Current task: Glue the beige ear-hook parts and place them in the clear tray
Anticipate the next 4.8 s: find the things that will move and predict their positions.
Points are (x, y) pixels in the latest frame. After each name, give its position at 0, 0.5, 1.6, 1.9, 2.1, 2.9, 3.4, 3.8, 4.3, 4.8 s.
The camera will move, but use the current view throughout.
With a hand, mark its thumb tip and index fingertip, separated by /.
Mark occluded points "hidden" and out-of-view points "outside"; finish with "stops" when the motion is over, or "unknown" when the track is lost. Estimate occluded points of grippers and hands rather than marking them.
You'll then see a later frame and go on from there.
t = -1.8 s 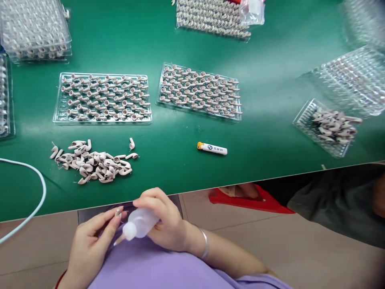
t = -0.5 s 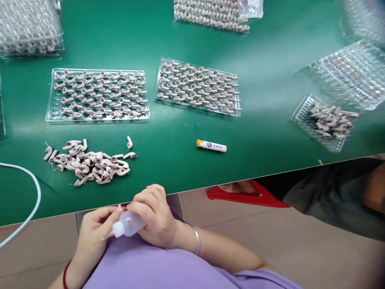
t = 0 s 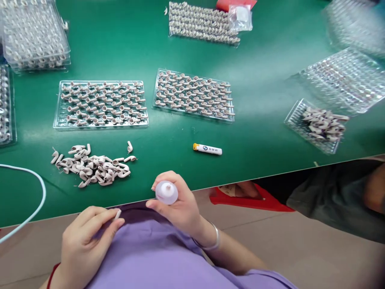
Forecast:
translucent glue bottle: (167, 192) (162, 186) (161, 181) (163, 182) (161, 188) (145, 202) (146, 194) (149, 207) stops
beige ear-hook part: (118, 214) (71, 131) hidden hidden hidden hidden hidden hidden hidden hidden
beige ear-hook part: (130, 147) (130, 147) (125, 142) (124, 140) (127, 187) (126, 213) (121, 202) (112, 196) stops
left hand: (117, 221)/(119, 215) (74, 131)/(72, 129) (138, 146)/(126, 147) (125, 147)/(121, 150) (126, 190)/(129, 188) (126, 215)/(128, 225) (119, 208)/(122, 206) (113, 202)/(114, 199) stops
right hand: (147, 206)/(156, 189) (146, 196)/(152, 181) (146, 193)/(151, 174) (150, 192)/(151, 171) (144, 200)/(147, 179) (129, 220)/(132, 197) (136, 213)/(137, 183) (144, 220)/(145, 198) stops

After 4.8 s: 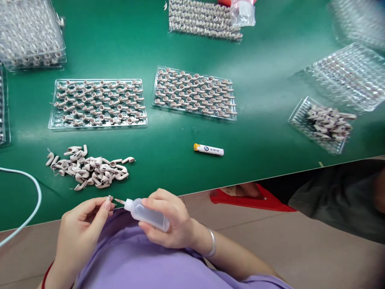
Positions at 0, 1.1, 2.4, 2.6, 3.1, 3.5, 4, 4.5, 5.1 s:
translucent glue bottle: (148, 214) (134, 228) (133, 228) (158, 216) (164, 193) (165, 191) (167, 185) (151, 208) (152, 214)
beige ear-hook part: (110, 199) (121, 212) (121, 211) (121, 216) (54, 112) hidden hidden hidden hidden
beige ear-hook part: (129, 160) (129, 160) (129, 160) (129, 160) (129, 160) (129, 160) (127, 159) (132, 209) (130, 219)
left hand: (111, 205)/(110, 203) (125, 214)/(128, 220) (125, 216)/(126, 222) (124, 220)/(125, 217) (49, 111)/(54, 112) (82, 123)/(82, 123) (134, 161)/(128, 164) (130, 210)/(130, 206) (132, 220)/(139, 217)
right hand: (144, 224)/(142, 204) (136, 215)/(132, 216) (134, 218)/(131, 218) (139, 225)/(148, 206) (146, 206)/(156, 188) (146, 205)/(157, 186) (147, 198)/(157, 180) (134, 217)/(143, 198) (135, 228)/(140, 206)

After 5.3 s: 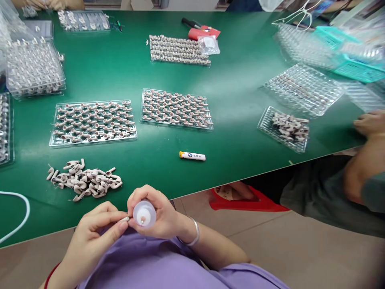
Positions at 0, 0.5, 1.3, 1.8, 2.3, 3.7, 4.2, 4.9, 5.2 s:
translucent glue bottle: (144, 214) (138, 201) (142, 212) (142, 215) (142, 215) (128, 235) (129, 233) (160, 195) (163, 180)
beige ear-hook part: (125, 220) (115, 215) (105, 209) (106, 208) (106, 208) (119, 220) (120, 219) (105, 210) (52, 145)
right hand: (131, 230)/(134, 208) (125, 229)/(131, 195) (137, 225)/(138, 204) (137, 223)/(135, 205) (137, 225)/(135, 206) (132, 224)/(126, 224) (134, 222)/(126, 222) (145, 205)/(153, 190) (150, 192)/(157, 176)

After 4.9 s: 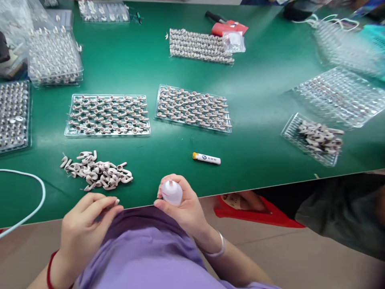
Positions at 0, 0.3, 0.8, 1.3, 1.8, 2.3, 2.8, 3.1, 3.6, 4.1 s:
translucent glue bottle: (171, 193) (176, 178) (176, 178) (173, 172) (172, 160) (169, 160) stops
beige ear-hook part: (116, 201) (67, 132) (72, 132) hidden hidden hidden hidden hidden hidden hidden
clear tray filled with ear-hooks: (109, 116) (109, 116) (109, 116) (109, 116) (101, 113) (100, 111) (109, 104) (118, 102) (119, 101) (114, 98)
left hand: (114, 202)/(115, 199) (67, 131)/(69, 131) (65, 130)/(72, 133) (62, 124)/(60, 118) (71, 133)/(57, 124) (69, 129)/(56, 122) (76, 114)/(64, 107) (84, 112)/(75, 99) (74, 103)/(73, 90) (62, 107)/(59, 93)
right hand: (156, 201)/(164, 187) (162, 188)/(169, 173) (162, 187)/(168, 173) (161, 181)/(165, 166) (183, 166)/(172, 147) (145, 133)/(140, 133) (143, 136)/(141, 138) (150, 134)/(149, 135) (153, 126)/(153, 118) (157, 119)/(154, 109)

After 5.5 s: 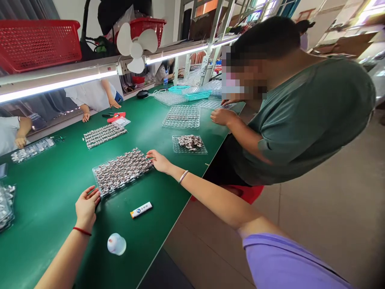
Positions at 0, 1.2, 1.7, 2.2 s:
clear tray filled with ear-hooks: (122, 169) (97, 191) stops
left hand: (94, 186)/(95, 186) outside unknown
right hand: (146, 158)/(145, 155) (141, 185)/(140, 176) (144, 191)/(146, 183) (147, 194)/(149, 183)

